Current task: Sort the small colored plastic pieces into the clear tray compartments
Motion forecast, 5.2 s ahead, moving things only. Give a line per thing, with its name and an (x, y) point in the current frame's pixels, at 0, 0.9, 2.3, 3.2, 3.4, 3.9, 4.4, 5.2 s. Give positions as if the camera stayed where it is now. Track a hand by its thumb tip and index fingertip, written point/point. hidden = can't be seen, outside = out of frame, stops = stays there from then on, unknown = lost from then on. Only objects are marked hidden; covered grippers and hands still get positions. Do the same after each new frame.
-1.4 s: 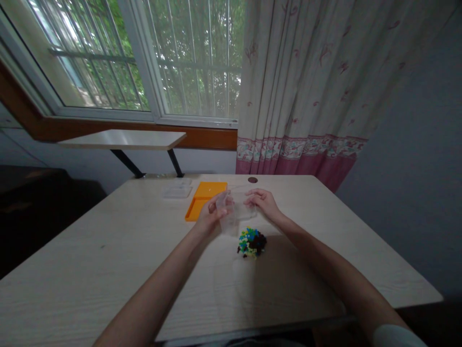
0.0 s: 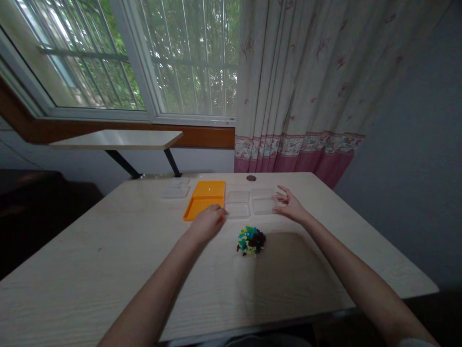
clear hinged plastic box: (175, 192) (175, 192) (168, 180) (242, 215) (238, 216) (242, 215) (251, 232) (263, 204)
left hand: (224, 218)/(227, 216) (218, 218)/(219, 220) (176, 178)/(169, 175) (242, 219)/(231, 201) (244, 224)/(233, 203) (245, 228)/(238, 202) (235, 235)/(244, 211) (228, 219)/(229, 203)
right hand: (273, 209)/(278, 187) (266, 216)/(267, 204) (276, 199)/(274, 198) (249, 227)/(245, 214) (247, 231)/(242, 218) (256, 221)/(249, 216) (265, 203)/(259, 206) (276, 213)/(277, 184)

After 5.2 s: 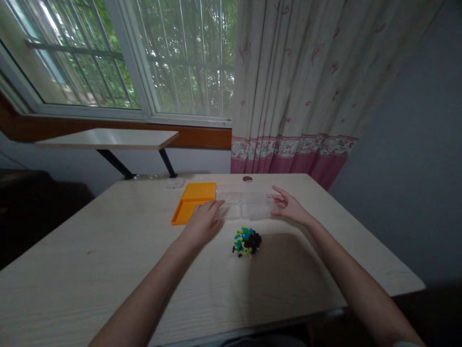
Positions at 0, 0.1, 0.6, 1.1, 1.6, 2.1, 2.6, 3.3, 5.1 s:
clear hinged plastic box: (258, 205) (270, 200) (276, 204) stops
small clear hinged box: (175, 184) (175, 184) (175, 184) (175, 184) (174, 185) (168, 189) (180, 186) (242, 220) (304, 197)
left hand: (223, 221)/(225, 205) (217, 219)/(219, 209) (214, 219)/(216, 218) (213, 219)/(214, 222) (175, 190)/(175, 184) (170, 193)/(165, 187) (179, 191)/(179, 184) (243, 228)/(240, 208) (213, 219)/(215, 216)
right hand: (272, 214)/(273, 186) (282, 207)/(285, 181) (288, 215)/(287, 191) (285, 216)/(286, 192) (285, 211)/(285, 193) (285, 206)/(284, 192) (295, 187)/(292, 183) (248, 233)/(244, 221) (310, 205)/(313, 192)

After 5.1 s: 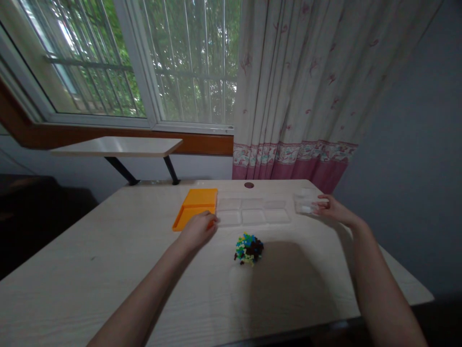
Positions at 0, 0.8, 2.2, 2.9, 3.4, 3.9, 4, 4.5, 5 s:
small clear hinged box: (306, 203) (293, 209) stops
brown plastic piece: hidden hidden hidden hidden hidden hidden hidden (262, 251) (248, 239)
left hand: (215, 225)/(218, 222) (210, 226)/(213, 227) (238, 238)/(245, 234) (234, 240)/(239, 238) (234, 241)/(240, 238) (234, 239)/(237, 239) (234, 240)/(237, 240) (234, 240)/(238, 241) (243, 245)/(246, 241)
right hand: (313, 211)/(315, 198) (303, 221)/(301, 211) (258, 237)/(249, 235) (266, 242)/(260, 238) (259, 238)/(252, 237) (264, 248)/(261, 250) (265, 249)/(262, 250) (269, 253)/(265, 252) (252, 244)/(251, 241)

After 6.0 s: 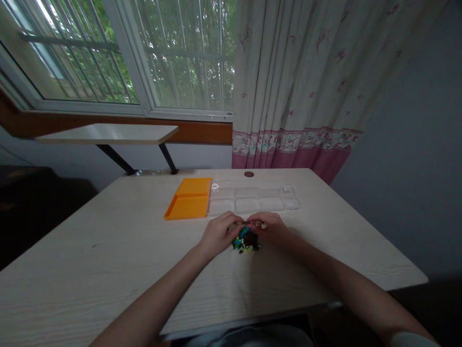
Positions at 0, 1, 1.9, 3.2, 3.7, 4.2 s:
brown plastic piece: (244, 223) (231, 205) (220, 201) (218, 207) stops
tiny yellow-green plastic piece: hidden hidden hidden (247, 227) (236, 216) (230, 210)
left hand: (241, 226)/(244, 223) (226, 210)/(227, 206) (218, 204)/(218, 202) (245, 229)/(246, 228) (235, 219)/(236, 218) (226, 210)/(227, 209)
right hand: (250, 226)/(248, 222) (263, 252)/(262, 245) (263, 245)/(260, 245) (248, 227)/(249, 231) (258, 240)/(258, 239) (263, 247)/(260, 244)

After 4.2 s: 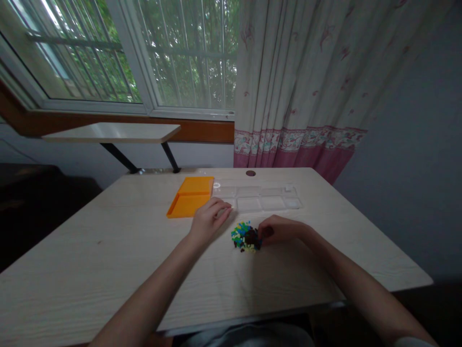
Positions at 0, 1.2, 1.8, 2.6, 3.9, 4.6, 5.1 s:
tiny yellow-green plastic piece: (232, 208) (191, 204) stops
blue plastic piece: hidden (249, 223) (247, 223) (258, 208) (260, 199) (254, 204) (254, 204)
left hand: (227, 209)/(228, 208) (242, 227)/(243, 224) (243, 226)/(245, 224) (235, 222)/(242, 220) (236, 223)/(237, 225) (236, 224)/(240, 223) (238, 225)/(242, 225)
right hand: (264, 246)/(261, 243) (252, 228)/(253, 231) (249, 229)/(249, 221) (258, 211)/(258, 209) (263, 201)/(261, 198) (257, 213)/(252, 212) (252, 224)/(248, 224)

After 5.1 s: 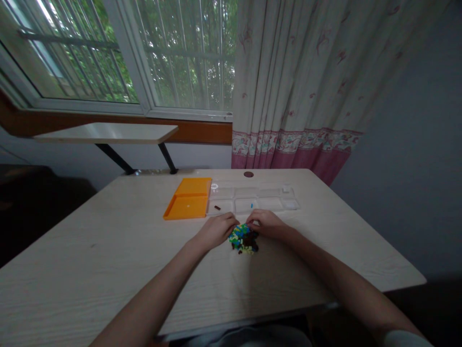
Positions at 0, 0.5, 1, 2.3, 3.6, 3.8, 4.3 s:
lime green plastic piece: hidden hidden (237, 225) (243, 221) (289, 198) (289, 200) (277, 197)
right hand: (250, 226)/(246, 225) (250, 224)/(245, 225) (249, 225)/(246, 225) (245, 224)/(244, 222) (292, 198)/(290, 199) (292, 201)/(291, 203) (279, 200)/(275, 200)

